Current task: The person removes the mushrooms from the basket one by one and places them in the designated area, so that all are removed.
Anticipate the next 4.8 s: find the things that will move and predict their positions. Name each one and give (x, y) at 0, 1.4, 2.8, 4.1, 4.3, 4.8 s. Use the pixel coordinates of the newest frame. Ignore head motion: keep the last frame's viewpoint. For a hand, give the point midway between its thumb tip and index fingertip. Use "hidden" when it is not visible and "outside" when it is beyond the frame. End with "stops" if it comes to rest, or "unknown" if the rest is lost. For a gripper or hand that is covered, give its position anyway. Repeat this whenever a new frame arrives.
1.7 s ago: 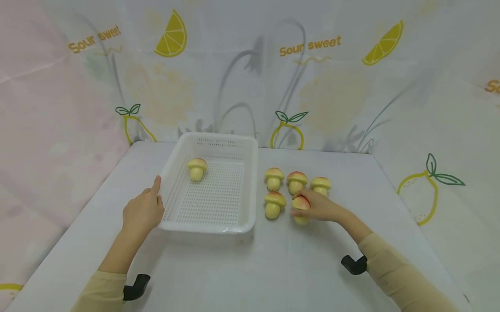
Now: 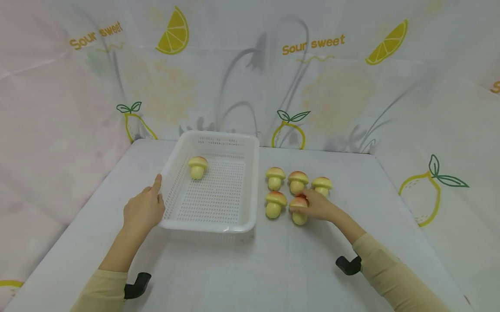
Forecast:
right hand: (290, 204) (293, 185) (250, 157) (191, 136) (192, 144) (192, 157)

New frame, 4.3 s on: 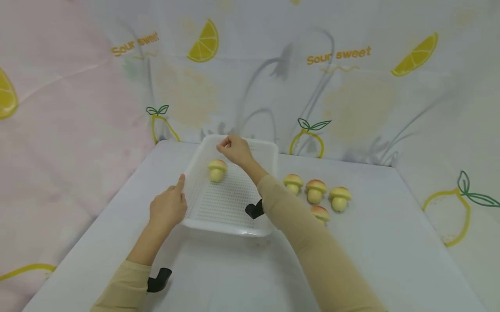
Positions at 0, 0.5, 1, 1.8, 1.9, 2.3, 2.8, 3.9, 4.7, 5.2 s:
yellow toy mushroom with reddish cap: (217, 170) (217, 170) (214, 171) (220, 179) (218, 176) (210, 165) (214, 155) (216, 139) (218, 139) (228, 142)
right hand: (215, 148) (214, 160) (209, 168) (213, 179) (211, 177) (202, 165) (204, 153) (202, 138) (203, 136) (211, 139)

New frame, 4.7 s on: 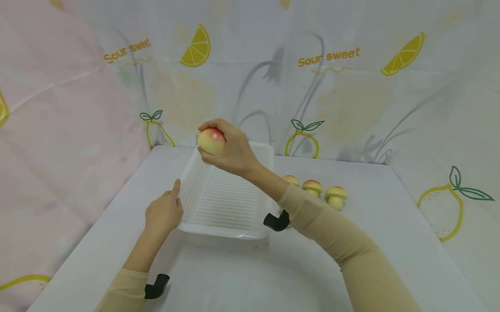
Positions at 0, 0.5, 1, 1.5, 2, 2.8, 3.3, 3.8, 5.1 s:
yellow toy mushroom with reddish cap: (211, 142) (220, 145) (237, 146) (256, 151) (277, 156) (309, 161) (336, 169) (349, 182) (343, 224)
right hand: (196, 140) (204, 142) (220, 143) (239, 148) (259, 151) (293, 157) (321, 165) (333, 178) (334, 218)

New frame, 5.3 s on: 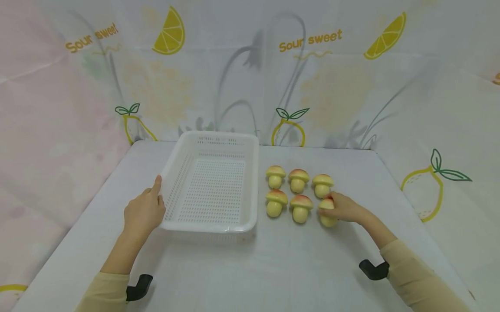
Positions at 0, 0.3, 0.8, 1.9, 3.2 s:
right hand: (320, 207) (319, 207) (318, 208) (315, 188) (240, 142)

